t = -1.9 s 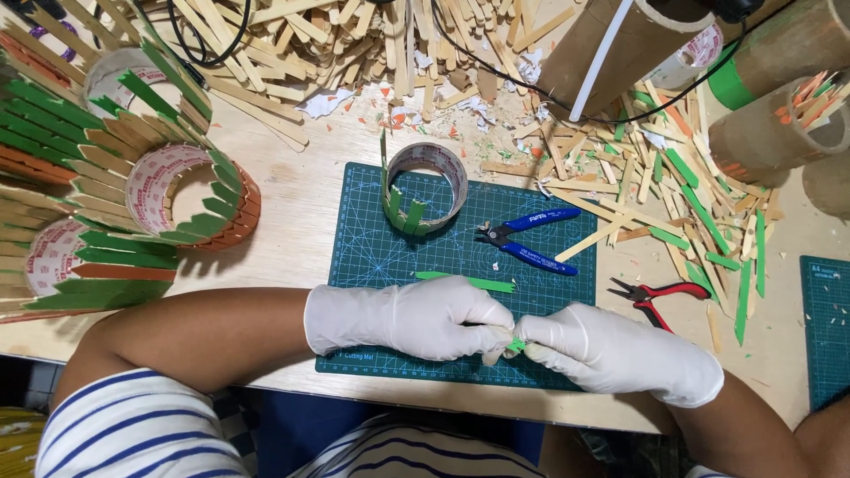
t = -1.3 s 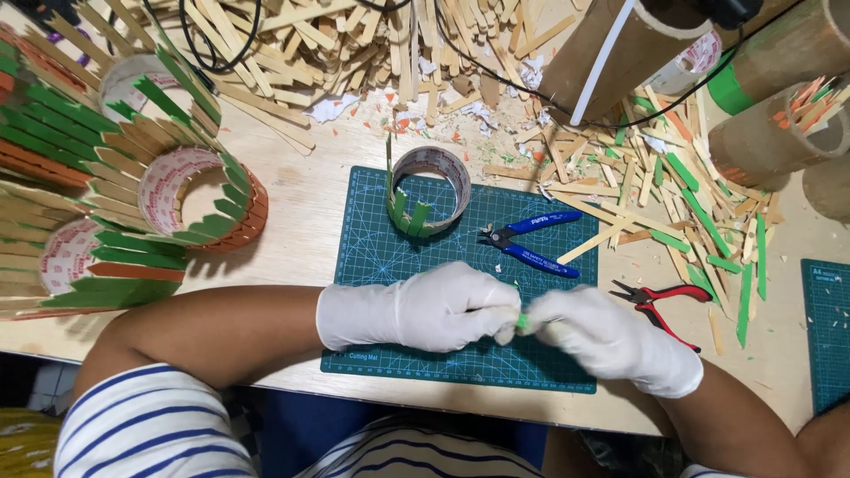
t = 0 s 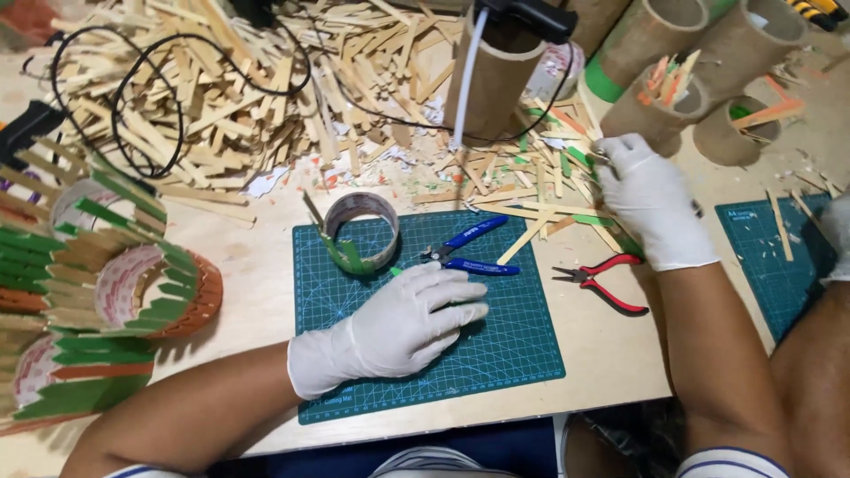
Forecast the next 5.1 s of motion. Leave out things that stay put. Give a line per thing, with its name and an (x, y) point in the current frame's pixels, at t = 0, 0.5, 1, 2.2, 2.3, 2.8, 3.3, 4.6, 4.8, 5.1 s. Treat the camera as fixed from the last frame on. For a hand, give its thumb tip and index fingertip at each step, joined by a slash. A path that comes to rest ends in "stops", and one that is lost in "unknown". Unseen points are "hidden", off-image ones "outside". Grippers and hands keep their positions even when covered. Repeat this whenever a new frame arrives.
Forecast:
green craft stick: hidden hidden hidden (637, 169) (637, 169) (635, 175) (628, 158) (441, 281) stops
utility knife: hidden hidden hidden (689, 195) (688, 195) (685, 199) (676, 189) (662, 163) (653, 169) (646, 175)
left hand: (459, 333)/(486, 310) (461, 335)/(482, 324) (462, 333)/(483, 328) (462, 337)/(480, 333) (462, 338)/(480, 334) (462, 339)/(480, 335) (461, 391)/(482, 386) (456, 407)/(473, 402) stops
right hand: (602, 165)/(596, 148) (617, 168)/(629, 153) (663, 173)/(653, 156) (642, 177)/(640, 166) (644, 177)/(641, 167) (642, 180)/(635, 169) (636, 173)/(635, 158) (635, 158)/(625, 146) (633, 169)/(614, 150) (632, 181)/(606, 163)

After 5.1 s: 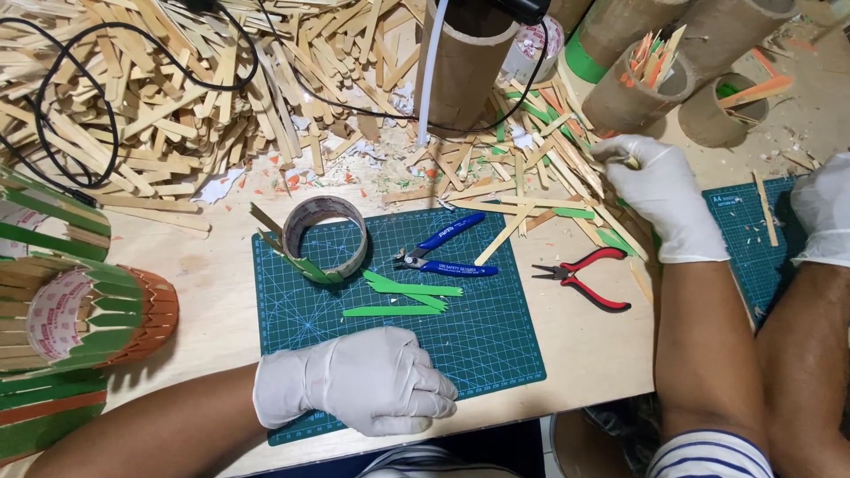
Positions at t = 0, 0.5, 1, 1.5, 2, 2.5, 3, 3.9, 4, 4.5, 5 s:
green craft stick: hidden hidden hidden hidden hidden hidden hidden (445, 312) (451, 311) (456, 310) (461, 295)
utility knife: (632, 162) (624, 149) (617, 150) (621, 156) (610, 156) (614, 155) (640, 152) (572, 278) (561, 299) (548, 296) (560, 277)
left hand: (432, 424)/(450, 415) (431, 421)/(453, 410) (431, 424)/(448, 413) (433, 423)/(451, 413) (431, 421)/(451, 412) (434, 420)/(451, 411) (437, 420)/(449, 411) (423, 326)/(453, 318) (425, 324)/(452, 318) (425, 319)/(450, 306) (423, 314)/(448, 296)
right hand: (617, 169)/(590, 150) (606, 147)/(591, 129) (598, 151)/(591, 129) (602, 161)/(589, 133) (613, 164)/(578, 142) (623, 172)/(581, 141) (605, 154)/(593, 139) (506, 285)/(503, 286) (503, 282)/(516, 270) (483, 290)/(483, 286) (496, 282)/(498, 272)

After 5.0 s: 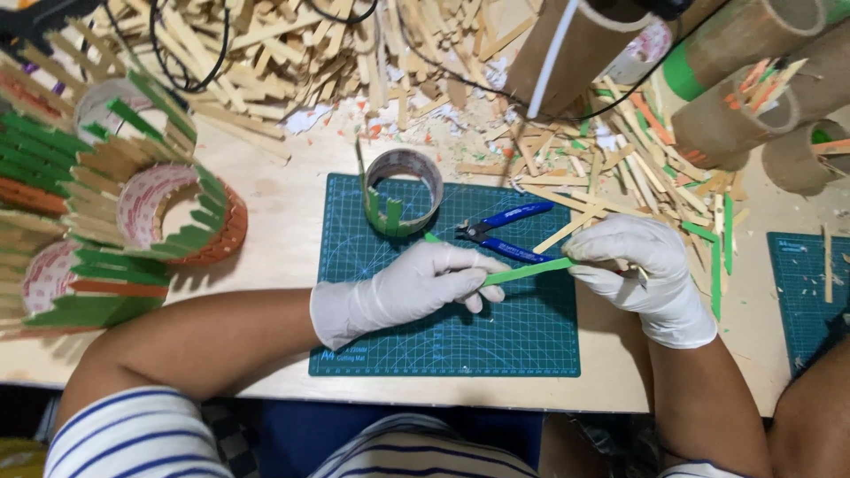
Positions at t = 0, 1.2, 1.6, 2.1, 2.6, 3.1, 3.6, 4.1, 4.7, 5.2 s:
utility knife: (636, 272) hidden hidden hidden (708, 72) (655, 102) (637, 91) (659, 120) (745, 186) (756, 203)
left hand: (483, 280)/(509, 270) (484, 268)/(507, 259) (480, 262)/(503, 258) (479, 267)/(506, 263) (477, 275)/(509, 270) (476, 278)/(507, 276) (480, 271)/(507, 276) (482, 276)/(508, 278) stops
right hand: (566, 265)/(570, 256) (673, 132)/(677, 83) (661, 94)/(658, 83) (657, 95)/(664, 91) (674, 94)/(677, 90) (647, 115)/(639, 106) (643, 111)/(647, 103) (658, 147)/(653, 120) (736, 212)/(738, 202) (729, 232)/(743, 223)

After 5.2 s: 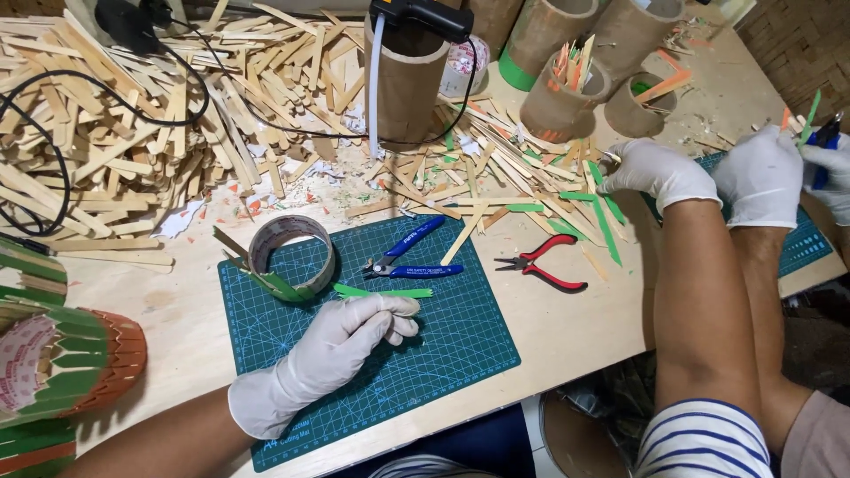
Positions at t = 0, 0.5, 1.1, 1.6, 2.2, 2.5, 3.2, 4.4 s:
green craft stick: (607, 193) (520, 202) (394, 310) (412, 310) (410, 319) (412, 307) (582, 165) (552, 156)
utility knife: (611, 159) (556, 171) (440, 267) (456, 260) (447, 278) (453, 270) hidden hidden
left hand: (389, 317)/(414, 309) (392, 322)/(417, 312) (402, 323)/(414, 328) (401, 324)/(420, 333) (420, 331)/(411, 360) (406, 330)/(429, 329) (418, 352)/(441, 335) (419, 356)/(438, 342)
right hand: (602, 190)/(610, 178) (522, 196)/(517, 185) (409, 283)/(395, 251) (424, 280)/(416, 255) (411, 289)/(403, 274) (420, 279)/(409, 272) (595, 156)/(589, 140) (574, 223)/(587, 214)

